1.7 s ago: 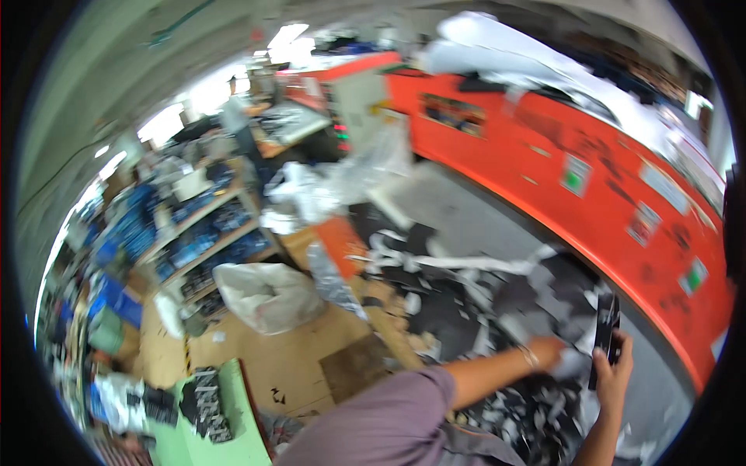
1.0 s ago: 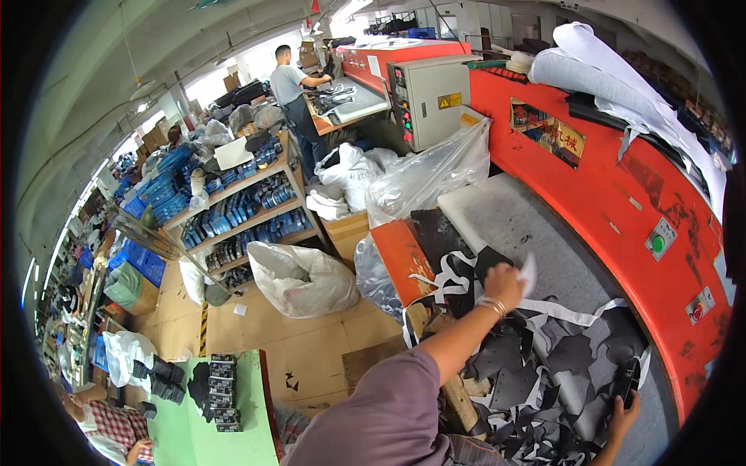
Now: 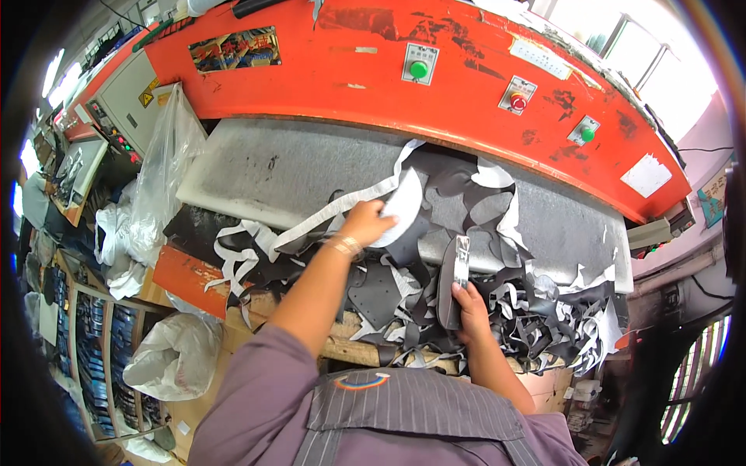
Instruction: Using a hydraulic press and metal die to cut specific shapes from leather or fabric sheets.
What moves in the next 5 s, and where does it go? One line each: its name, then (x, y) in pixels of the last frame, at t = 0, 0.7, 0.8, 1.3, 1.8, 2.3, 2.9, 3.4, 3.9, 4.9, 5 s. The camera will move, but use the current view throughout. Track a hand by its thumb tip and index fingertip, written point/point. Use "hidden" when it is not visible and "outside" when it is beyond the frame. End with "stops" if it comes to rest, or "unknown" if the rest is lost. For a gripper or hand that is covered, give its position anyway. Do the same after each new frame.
narrow curved metal die: (455, 280) (452, 278) (452, 280) (452, 279) (468, 300) (425, 319) (408, 336) hidden hidden hidden hidden
stack of white-backed dark cut pieces: (400, 210) (349, 282) (357, 284) (281, 248) (414, 337) (403, 383) (333, 462) outside outside hidden hidden
dark leather sheet with white edge: (455, 198) (455, 198) (455, 198) (455, 198) (455, 198) (455, 198) (455, 198) (455, 198) (455, 198) (475, 221) (473, 220)
left hand: (396, 225)/(386, 216) (338, 274)/(332, 265) (341, 282)/(331, 267) (285, 254)/(288, 226) (404, 325)/(394, 303) (407, 353)/(394, 332) (322, 415)/(318, 397) outside (238, 391)/(229, 386) (395, 245)/(380, 242) (419, 223)/(405, 218)
right hand: (453, 285)/(449, 283) (447, 287)/(447, 287) (447, 287)/(447, 287) (447, 286)/(447, 285) (464, 312)/(461, 304) (436, 344)/(436, 332) (429, 357)/(422, 339) (463, 305)/(455, 278) (547, 254)/(551, 231) (554, 339)/(558, 324) (543, 346)/(544, 330)

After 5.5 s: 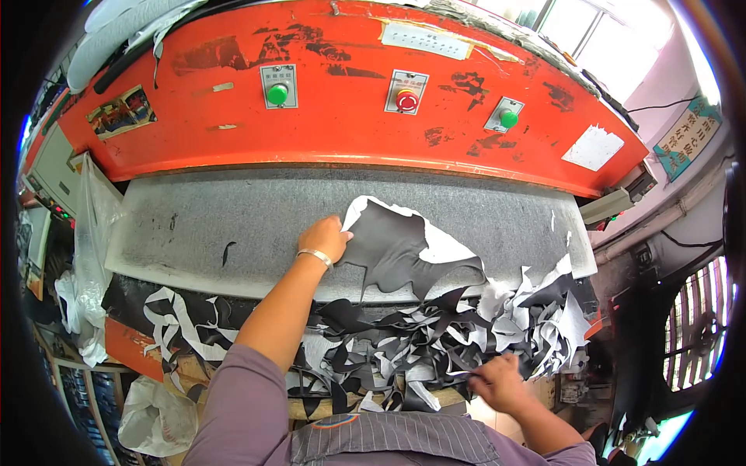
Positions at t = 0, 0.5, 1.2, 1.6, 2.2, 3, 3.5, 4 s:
dark leather sheet with white edge: (399, 247) (382, 242) (378, 260) (378, 260) (378, 260) (378, 260) (378, 260) (378, 244)
wide angular metal die: (473, 380) (364, 248) (356, 223) (357, 227) (357, 251) (357, 251) (357, 251) (441, 209)
sliding press table with grey cutting board: (356, 236) (356, 236) (356, 236) (356, 236) (356, 236) (341, 262) (343, 253) (327, 240)
left hand: (350, 236)/(335, 234) (321, 249)/(315, 218) (313, 245)/(309, 209) (325, 257)/(313, 214) (263, 219)/(258, 207) (304, 429)/(299, 426) (328, 348)/(319, 338) (332, 299)/(325, 272)
right hand: (470, 386)/(477, 374) (372, 268)/(383, 262) (374, 261)/(406, 208) (370, 266)/(402, 209) (543, 204)/(561, 189) (366, 430)/(365, 416) (367, 329)/(371, 305) (453, 209)/(449, 199)

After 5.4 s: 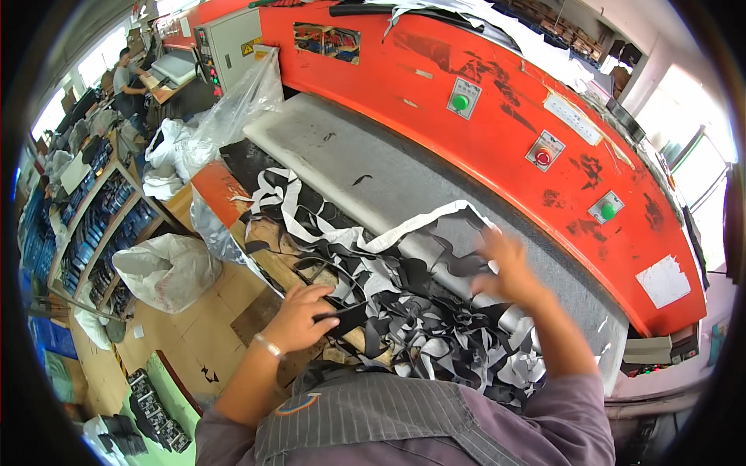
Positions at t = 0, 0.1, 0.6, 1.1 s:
dark leather sheet with white edge: (455, 247) (455, 247) (455, 247) (416, 286)
dark cut leather piece: (347, 317) (351, 321) (370, 305) (201, 309)
left hand: (336, 326)/(330, 317) (344, 321)/(338, 308) (362, 295)/(352, 296) (183, 306)/(189, 302)
right hand: (474, 293)/(479, 245) (471, 377)/(473, 320) (496, 410)/(504, 367) (418, 234)/(421, 220)

